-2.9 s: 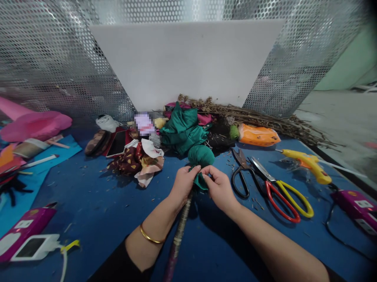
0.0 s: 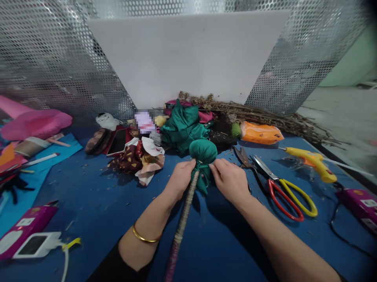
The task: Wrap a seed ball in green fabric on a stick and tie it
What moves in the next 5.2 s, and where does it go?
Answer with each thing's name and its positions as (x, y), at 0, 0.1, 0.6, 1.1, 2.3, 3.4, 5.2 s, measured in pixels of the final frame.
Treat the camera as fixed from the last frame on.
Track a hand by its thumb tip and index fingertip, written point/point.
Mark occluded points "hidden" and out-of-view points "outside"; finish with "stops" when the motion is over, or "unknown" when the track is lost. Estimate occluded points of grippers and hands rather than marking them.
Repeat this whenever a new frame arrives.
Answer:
green fabric-wrapped ball on a stick: (203, 152) (203, 153) (207, 155) (206, 159) (205, 153) (205, 158) (207, 158)
left hand: (200, 158)/(201, 171) (200, 159)/(202, 171) (199, 169)/(199, 179) (207, 169)/(204, 177) (203, 166)/(200, 168) (207, 169)/(202, 175) unknown
right hand: (212, 165)/(215, 171) (217, 164)/(217, 161) (206, 170)/(209, 173) (204, 176)/(207, 179) (207, 176)/(209, 182) (202, 183)/(202, 183) (203, 175)/(210, 185)

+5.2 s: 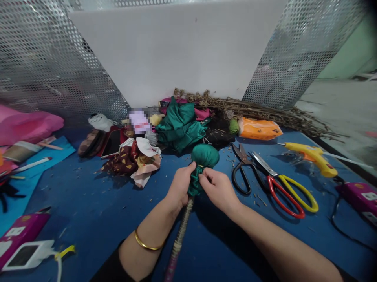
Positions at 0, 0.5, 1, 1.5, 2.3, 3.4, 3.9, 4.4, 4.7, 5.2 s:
right hand: (200, 175)/(208, 185) (200, 178)/(200, 182) (199, 183)/(201, 188) (196, 187)/(199, 193) (200, 170)/(207, 179) (199, 183)/(200, 186) (206, 171)/(210, 178) (198, 174)/(205, 178) (201, 175)/(203, 179) (199, 183)/(200, 186)

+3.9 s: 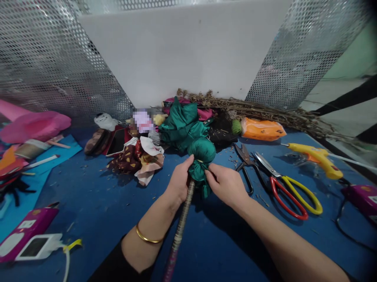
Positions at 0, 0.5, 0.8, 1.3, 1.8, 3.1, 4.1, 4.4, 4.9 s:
green fabric-wrapped ball on a stick: (201, 152) (205, 152) (204, 154) (204, 158) (204, 155) (216, 160) (218, 164) (218, 165) (220, 163)
thin pale twist tie: (200, 161) (202, 163) hidden hidden hidden (209, 176) (212, 178) (209, 177) (213, 175)
left hand: (199, 157)/(200, 163) (202, 166)/(199, 171) (208, 165)/(204, 172) (206, 169)/(199, 175) (206, 164)/(201, 172) (213, 179)/(210, 186) (211, 166)/(208, 179) (202, 164)/(200, 167) (224, 176)/(222, 182)
right hand: (208, 170)/(212, 178) (201, 173)/(207, 178) (203, 174)/(205, 178) (201, 182)/(202, 185) (200, 178)/(204, 184) (218, 177)/(215, 143) (220, 165)/(216, 149) (221, 165)/(216, 148) (228, 160)/(220, 144)

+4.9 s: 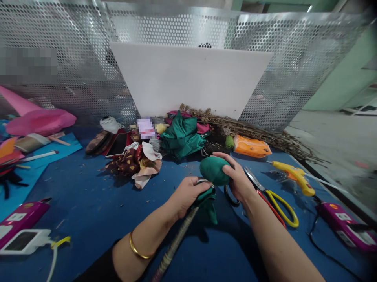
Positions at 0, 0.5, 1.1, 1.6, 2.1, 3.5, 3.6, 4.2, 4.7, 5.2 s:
green fabric-wrapped ball on a stick: (213, 172) (210, 172) (206, 170) (206, 172) (208, 174) (192, 167) (191, 165) (191, 165) (194, 169) (196, 169)
thin pale twist tie: (206, 182) (202, 182) (199, 182) (199, 192) (200, 202) (193, 188) (195, 186) (208, 188) hidden hidden
right hand: (220, 169)/(214, 156) (207, 174)/(209, 161) (205, 176)/(210, 157) (210, 170)/(209, 160) (216, 173)/(209, 159) (206, 191)/(203, 191) (205, 189)/(205, 181) (215, 174)/(214, 167) (202, 180)/(198, 181) (203, 176)/(202, 183)

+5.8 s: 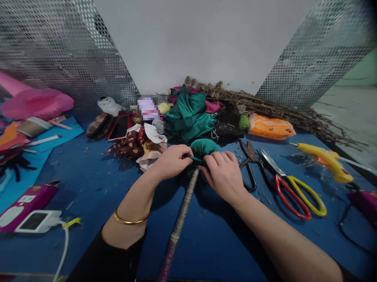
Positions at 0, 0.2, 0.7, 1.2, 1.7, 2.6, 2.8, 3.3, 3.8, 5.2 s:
left hand: (191, 160)/(192, 164) (190, 162)/(191, 166) (198, 164)/(215, 143) (201, 162)/(214, 152) (201, 161)/(212, 152) (196, 158)/(208, 150) (193, 159)/(209, 151) (189, 160)/(209, 151) (193, 161)/(209, 151) (197, 162)/(213, 149)
right hand: (202, 167)/(204, 164) (205, 166)/(205, 169) (204, 167)/(206, 171) (204, 169)/(206, 173) (203, 175)/(203, 178) (213, 164)/(217, 167) (198, 171)/(207, 166) (204, 168)/(204, 172) (203, 169)/(205, 171) (200, 177)/(200, 179)

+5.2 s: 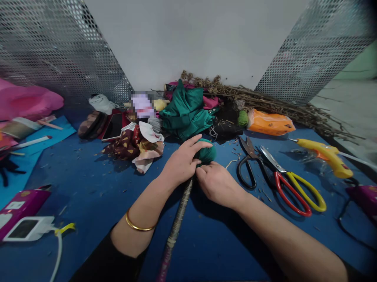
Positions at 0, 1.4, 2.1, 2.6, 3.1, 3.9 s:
left hand: (196, 161)/(212, 147) (197, 161)/(207, 142) (198, 161)/(206, 143) (196, 159)/(204, 141) (184, 162)/(204, 140) (195, 159)/(204, 141)
right hand: (198, 177)/(198, 178) (197, 175)/(199, 175) (196, 180)/(197, 183) (199, 181)/(207, 176) (207, 176)/(207, 172) (206, 171)/(208, 171)

